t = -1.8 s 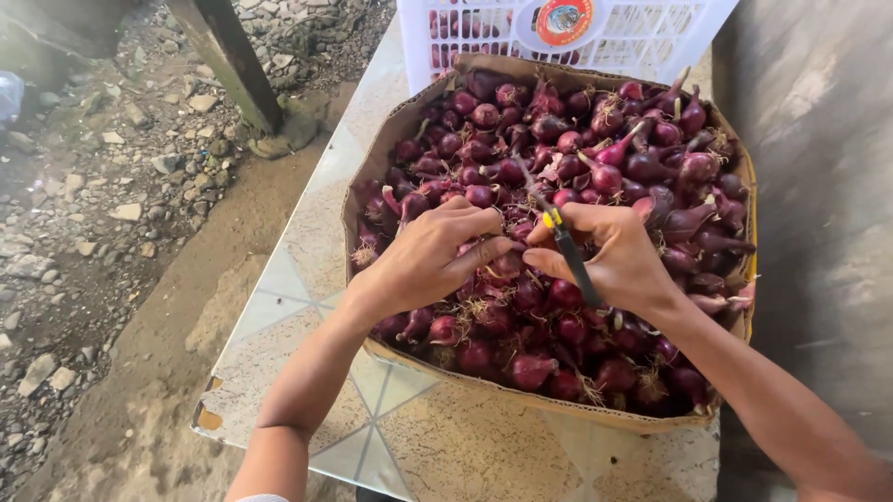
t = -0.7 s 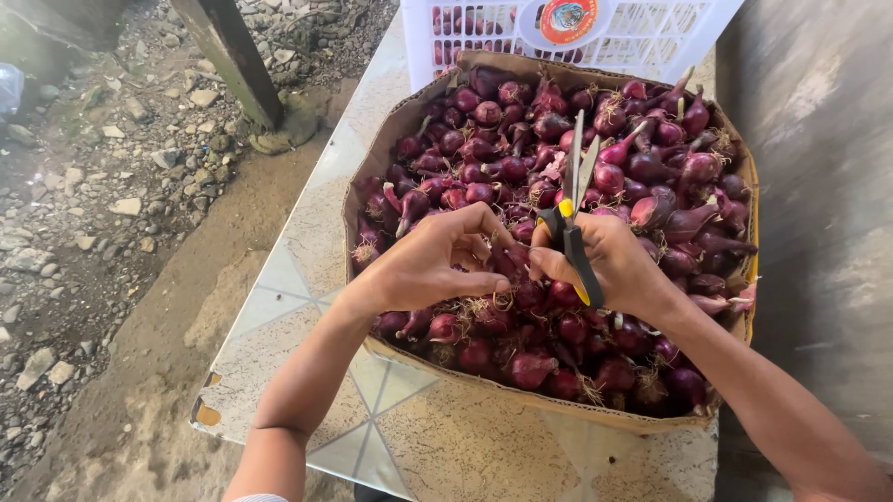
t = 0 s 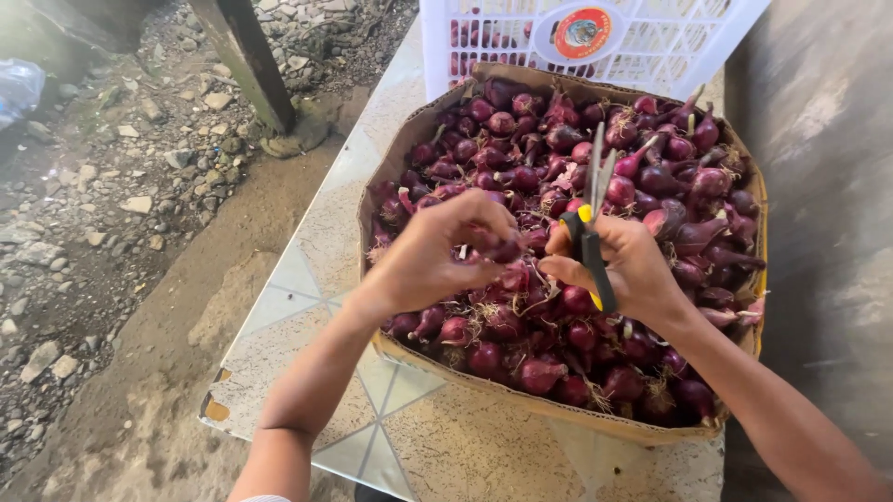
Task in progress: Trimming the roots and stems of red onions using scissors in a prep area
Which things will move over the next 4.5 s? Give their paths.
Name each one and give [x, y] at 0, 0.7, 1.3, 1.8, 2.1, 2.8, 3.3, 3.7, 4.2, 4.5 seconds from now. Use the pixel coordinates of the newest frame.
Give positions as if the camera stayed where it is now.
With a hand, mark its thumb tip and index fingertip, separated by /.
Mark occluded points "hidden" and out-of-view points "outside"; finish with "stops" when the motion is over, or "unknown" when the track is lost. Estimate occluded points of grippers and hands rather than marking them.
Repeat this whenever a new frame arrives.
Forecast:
black and yellow scissors: [587, 218] [570, 238] [582, 238] [587, 258] [575, 272] [585, 263] [584, 261] [583, 263] [588, 260] [580, 270]
small red onion: [500, 248] [506, 251] [518, 260] [519, 261] [518, 268] [520, 276] [517, 265] [527, 272] [520, 262] [524, 269]
left hand: [510, 270]/[514, 239] [510, 276]/[516, 237] [518, 287]/[533, 235] [520, 285]/[514, 246] [521, 288]/[513, 257] [518, 295]/[517, 255] [514, 285]/[518, 241] [530, 303]/[527, 253] [518, 285]/[527, 239] [522, 293]/[525, 247]
right hand: [542, 267]/[548, 256] [543, 278]/[548, 276] [543, 278]/[545, 267] [541, 286]/[549, 266] [539, 285]/[545, 273] [549, 279]/[558, 286] [550, 279]/[558, 282] stops

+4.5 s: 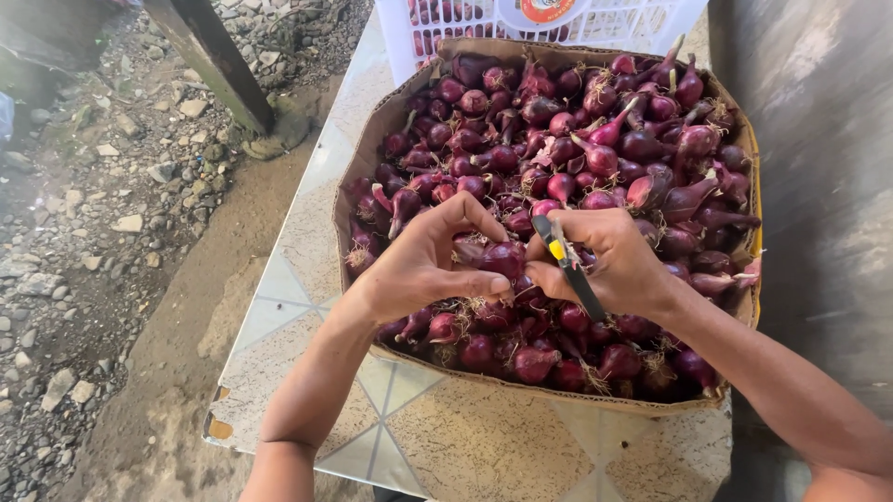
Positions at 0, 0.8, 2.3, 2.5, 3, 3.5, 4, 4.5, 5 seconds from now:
black and yellow scissors: [561, 254] [554, 223] [554, 235] [547, 215] [528, 188] [515, 203] [515, 204] [523, 203] [555, 197]
small red onion: [502, 259] [495, 241] [507, 260] [499, 251] [434, 186] [438, 188] [439, 204] [444, 207] [505, 261]
left hand: [502, 285]/[502, 236] [505, 264]/[511, 220] [528, 288]/[509, 245] [515, 279]/[506, 239] [440, 200]/[449, 162] [438, 200]/[447, 167] [443, 205]/[466, 185] [443, 211]/[462, 187] [525, 293]/[504, 240]
right hand: [527, 265]/[534, 268] [520, 254]/[526, 242] [523, 257]/[531, 250] [514, 252]/[532, 243] [514, 251]/[550, 228] [515, 261]/[545, 233] [511, 261]/[545, 240] [520, 251]/[550, 249] [522, 247]/[529, 233]

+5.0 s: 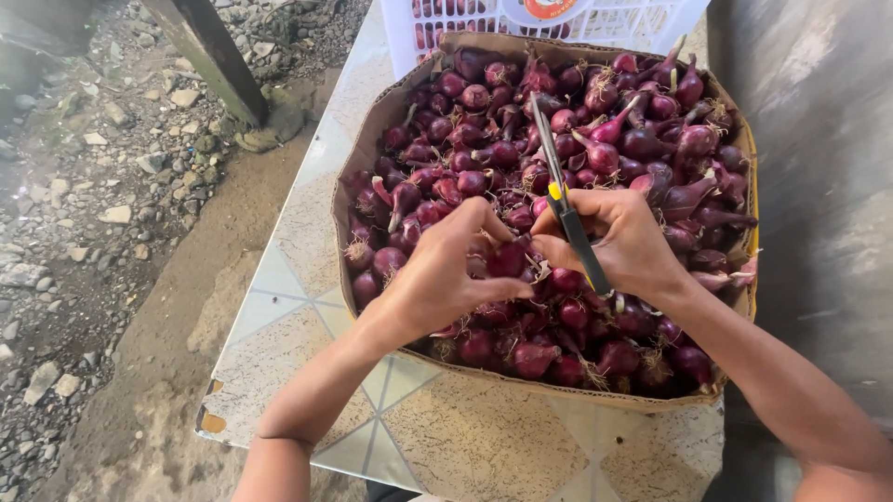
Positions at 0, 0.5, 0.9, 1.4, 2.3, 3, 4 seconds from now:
black and yellow scissors: [558, 197] [544, 224] [538, 235] [548, 225] [531, 197] [526, 197] [523, 196]
small red onion: [507, 259] [510, 271] [516, 279] [501, 260] [490, 241] [443, 214] [444, 213]
left hand: [526, 293]/[506, 238] [535, 305]/[502, 251] [535, 312]/[508, 259] [523, 296]/[492, 242] [513, 277]/[492, 223] [469, 245]/[441, 195] [474, 248]/[444, 202]
right hand: [524, 246]/[531, 231] [526, 262]/[536, 258] [524, 271]/[548, 271] [530, 257]/[540, 260] [532, 230]/[560, 234] [551, 220]/[567, 205] [545, 215]/[564, 214]

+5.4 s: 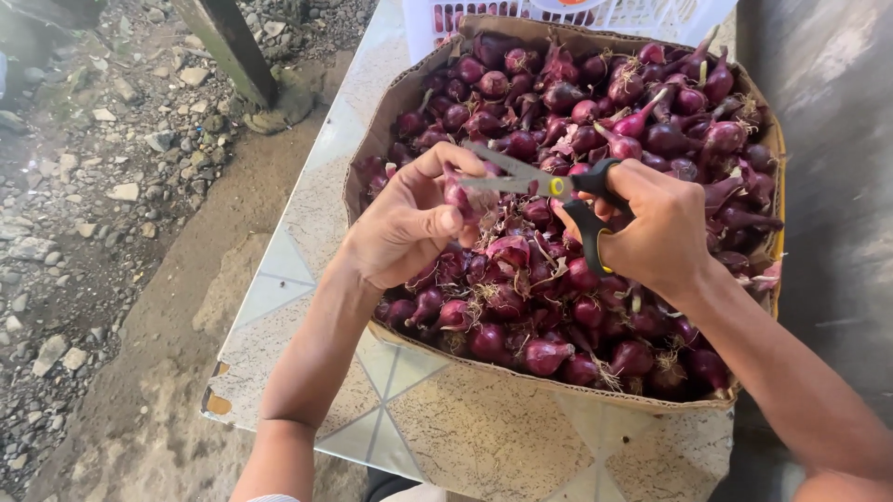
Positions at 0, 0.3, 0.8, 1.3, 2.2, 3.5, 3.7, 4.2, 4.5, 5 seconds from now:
black and yellow scissors: [558, 185] [556, 198] [560, 201] [563, 198] [559, 203] [555, 210] [557, 214] [558, 195] [550, 205] [555, 197]
small red onion: [467, 197] [473, 185] [473, 190] [468, 189] [479, 201] [490, 212] [490, 218] [482, 207] stops
left hand: [464, 219]/[481, 164] [475, 241]/[485, 160] [477, 226]/[485, 169] [473, 224]/[480, 169] [491, 237]/[486, 180] [516, 249]/[496, 192] [514, 256]/[499, 199] [505, 245]/[482, 184] [513, 238]/[501, 177] [511, 244]/[502, 179]
right hand: [571, 208]/[592, 199] [565, 209]/[587, 200] [574, 204]/[588, 203] [584, 194]/[604, 201] [556, 213]/[597, 206] [548, 233]/[594, 208] [551, 231]/[595, 214] [554, 222]/[601, 205] [541, 240]/[591, 205] [569, 207]/[593, 211]

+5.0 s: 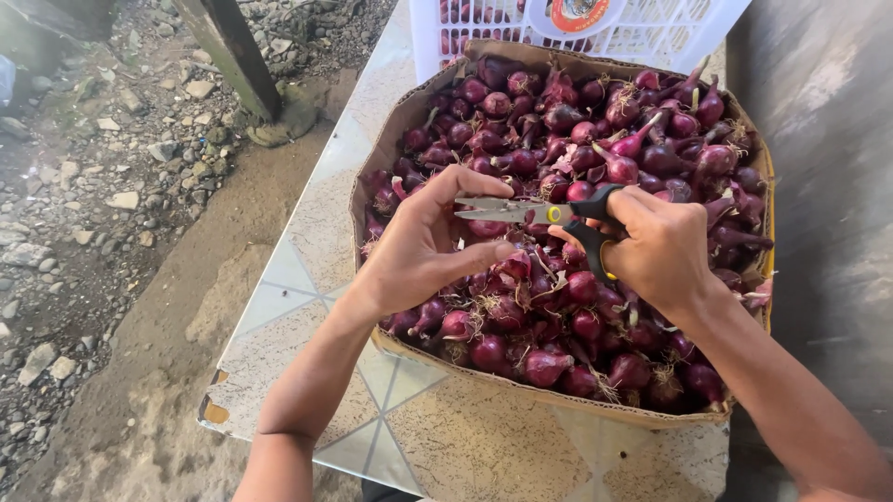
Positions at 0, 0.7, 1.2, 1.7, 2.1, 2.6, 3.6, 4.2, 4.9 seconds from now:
black and yellow scissors: [557, 213] [556, 215] [560, 213] [570, 211] [582, 188] [589, 186] [574, 192] [590, 175] [586, 180]
small red onion: [487, 220] [485, 219] [487, 218] [479, 204] [480, 214] [475, 206] [464, 196] [471, 184] [435, 179]
left hand: [516, 256]/[509, 195] [515, 249]/[508, 196] [512, 253]/[504, 191] [503, 250]/[498, 185] [487, 256]/[478, 205] [490, 247]/[475, 195] [492, 213]/[448, 199] [478, 208]/[488, 173] [462, 181]/[452, 199]
right hand: [570, 224]/[593, 228] [551, 254]/[594, 220] [565, 229]/[601, 226] [568, 230]/[607, 216] [573, 208]/[622, 196] [576, 204]/[635, 198] [570, 208]/[629, 205] [577, 201]/[637, 211] [576, 202]/[618, 191]

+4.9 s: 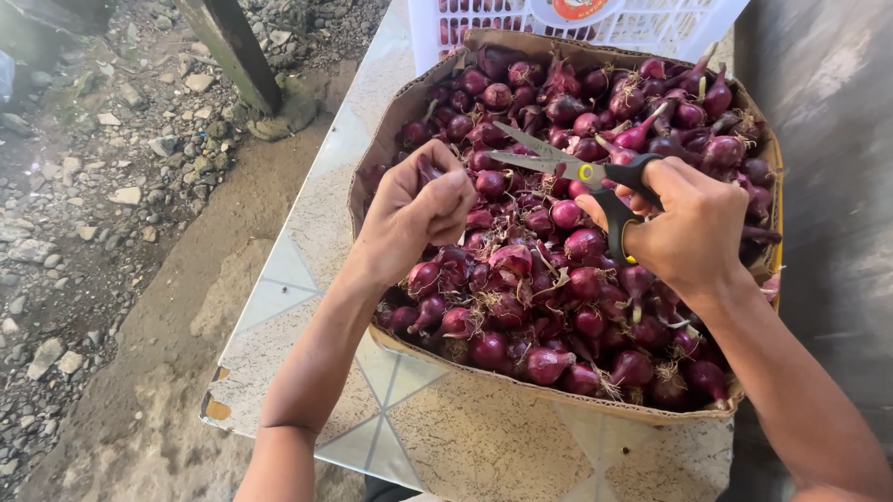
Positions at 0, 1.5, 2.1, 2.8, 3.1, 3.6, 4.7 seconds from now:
black and yellow scissors: [589, 173] [574, 221] [571, 231] [573, 234] [571, 231] [574, 229] [571, 192]
small red onion: [433, 174] [528, 259] [534, 266] [543, 279] [543, 278] [536, 293] [506, 230]
left hand: [461, 176]/[450, 195] [550, 284]/[521, 246] [557, 296]/[529, 253] [542, 293]/[554, 270] [537, 287]/[558, 269] [541, 308]/[557, 283] [499, 247]/[531, 214]
right hand: [578, 196]/[622, 185] [548, 261]/[549, 244] [546, 262]/[568, 265] [555, 264]/[567, 269] [557, 266]/[567, 269] [557, 261]/[568, 263] [571, 220]/[594, 220]

